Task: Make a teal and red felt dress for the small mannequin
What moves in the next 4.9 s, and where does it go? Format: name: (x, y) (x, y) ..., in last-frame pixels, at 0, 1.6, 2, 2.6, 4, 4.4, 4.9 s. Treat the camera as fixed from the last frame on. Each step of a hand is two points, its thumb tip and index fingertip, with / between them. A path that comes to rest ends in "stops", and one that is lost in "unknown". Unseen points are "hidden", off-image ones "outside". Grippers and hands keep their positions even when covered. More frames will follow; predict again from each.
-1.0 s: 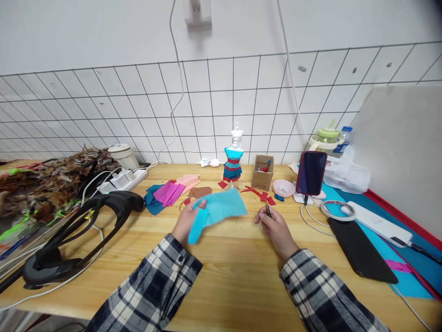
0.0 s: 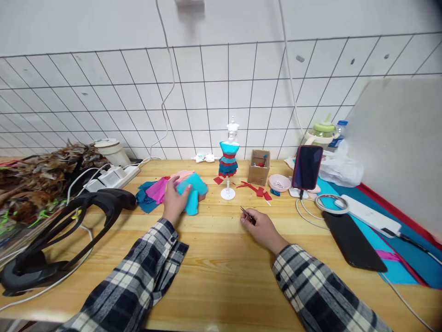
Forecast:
black thread snips: (248, 216) (249, 215) (249, 214) (253, 212) (250, 217) (254, 215) (241, 229)
red felt piece: hidden (163, 186) (184, 197) (231, 223) (230, 226) (231, 229) (221, 219)
left hand: (184, 184)/(176, 176) (163, 195)/(161, 196) unknown
right hand: (243, 219)/(243, 221) (244, 220)/(244, 222) (244, 218)/(244, 221) (242, 218)/(249, 220) (236, 226)/(248, 223) (240, 223)/(251, 221) (239, 220)/(236, 234)

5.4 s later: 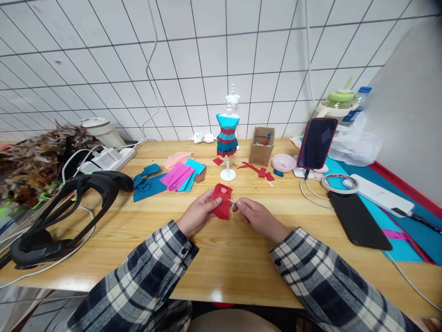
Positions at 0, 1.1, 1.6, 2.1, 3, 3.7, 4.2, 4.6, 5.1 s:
red felt piece: (222, 200) (220, 199) (222, 202) (223, 206) (223, 207) (224, 210) stops
left hand: (223, 200)/(227, 191) (222, 198)/(219, 183) (226, 203)/(222, 186) (228, 204)/(223, 186) (227, 203)/(224, 187) (229, 206)/(226, 189) stops

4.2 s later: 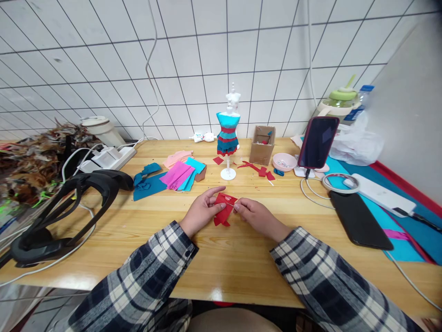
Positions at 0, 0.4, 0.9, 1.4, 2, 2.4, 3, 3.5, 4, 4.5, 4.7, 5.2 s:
red felt piece: (224, 208) (225, 209) (226, 210) (224, 212) (225, 214) (226, 213) (227, 214) (227, 211) (228, 211) (231, 211) stops
left hand: (229, 205)/(226, 187) (230, 206)/(226, 188) (232, 206)/(227, 189) (228, 205)/(225, 190) (230, 206)/(226, 190) (228, 204)/(224, 187) (229, 206)/(225, 188) (227, 198)/(230, 208) (229, 208)/(229, 196) (231, 209)/(231, 197) (232, 211)/(232, 198) (233, 216)/(234, 198)

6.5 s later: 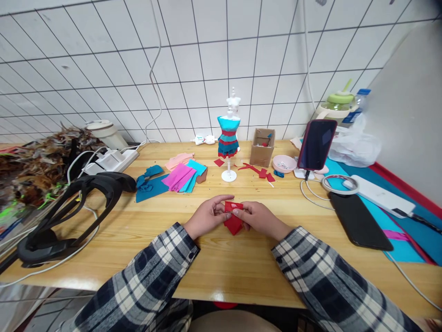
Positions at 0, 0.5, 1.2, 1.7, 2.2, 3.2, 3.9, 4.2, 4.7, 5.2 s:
black thread snips: hidden hidden hidden (253, 203) (250, 196) (242, 196) (252, 194) (271, 173) (246, 189) (248, 191)
red felt piece: (233, 217) (232, 217) (233, 218) (224, 206) (224, 207) (227, 208) (215, 209) (219, 190) (231, 191) (231, 191)
left hand: (235, 216)/(234, 198) (232, 214)/(231, 196) (235, 217)/(233, 196) (225, 195)/(220, 182) (225, 197)/(220, 184) (222, 197)/(218, 185) (215, 190)/(209, 180) (219, 177)/(213, 168) (218, 182)/(221, 174) (230, 190)/(230, 192)
right hand: (233, 211)/(238, 221) (234, 210)/(240, 221) (232, 210)/(239, 220) (249, 206)/(251, 193) (249, 196)/(249, 197) (234, 194)/(231, 193) (244, 187)/(244, 199) (261, 171)/(255, 177) (233, 192)/(233, 190) (236, 194)/(237, 191)

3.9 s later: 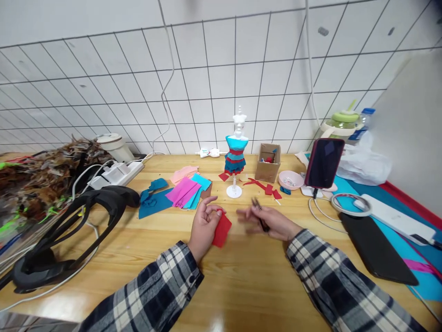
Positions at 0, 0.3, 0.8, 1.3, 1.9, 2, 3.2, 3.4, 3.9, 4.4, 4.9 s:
black thread snips: (260, 215) (280, 193) (254, 209) (255, 210) (238, 227) (236, 222) (241, 229) (240, 230) (242, 232) stops
red felt piece: (222, 230) (226, 209) (239, 210) (239, 210) (226, 204) (227, 204) (234, 206) stops
left hand: (222, 209)/(215, 197) (226, 196)/(220, 185) (225, 201)/(228, 191) (238, 210)/(237, 211) (225, 200)/(226, 201) (226, 201)/(226, 201) (234, 211)/(231, 201) (235, 212)/(230, 201) (235, 211)/(228, 199) stops
right hand: (253, 208)/(252, 219) (270, 190)/(263, 195) (241, 212)/(240, 208) (244, 214)/(244, 210) (238, 222)/(232, 230) stops

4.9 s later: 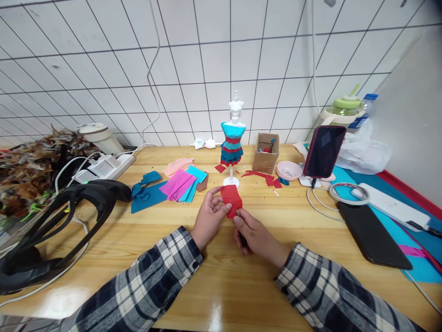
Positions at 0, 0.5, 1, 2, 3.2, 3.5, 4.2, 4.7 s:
black thread snips: (240, 226) (240, 232) (240, 230) (239, 223) (240, 216) (241, 214) (237, 219) (240, 216)
red felt piece: (231, 200) (231, 209) (228, 197) (238, 204) (235, 200) (237, 198) (230, 200) (236, 203)
left hand: (232, 204)/(223, 189) (229, 201)/(223, 191) (226, 198)/(214, 197) (231, 200)/(231, 200) (232, 204)/(230, 202) (233, 205)/(231, 200) (230, 202)/(232, 198) (234, 206)/(235, 202)

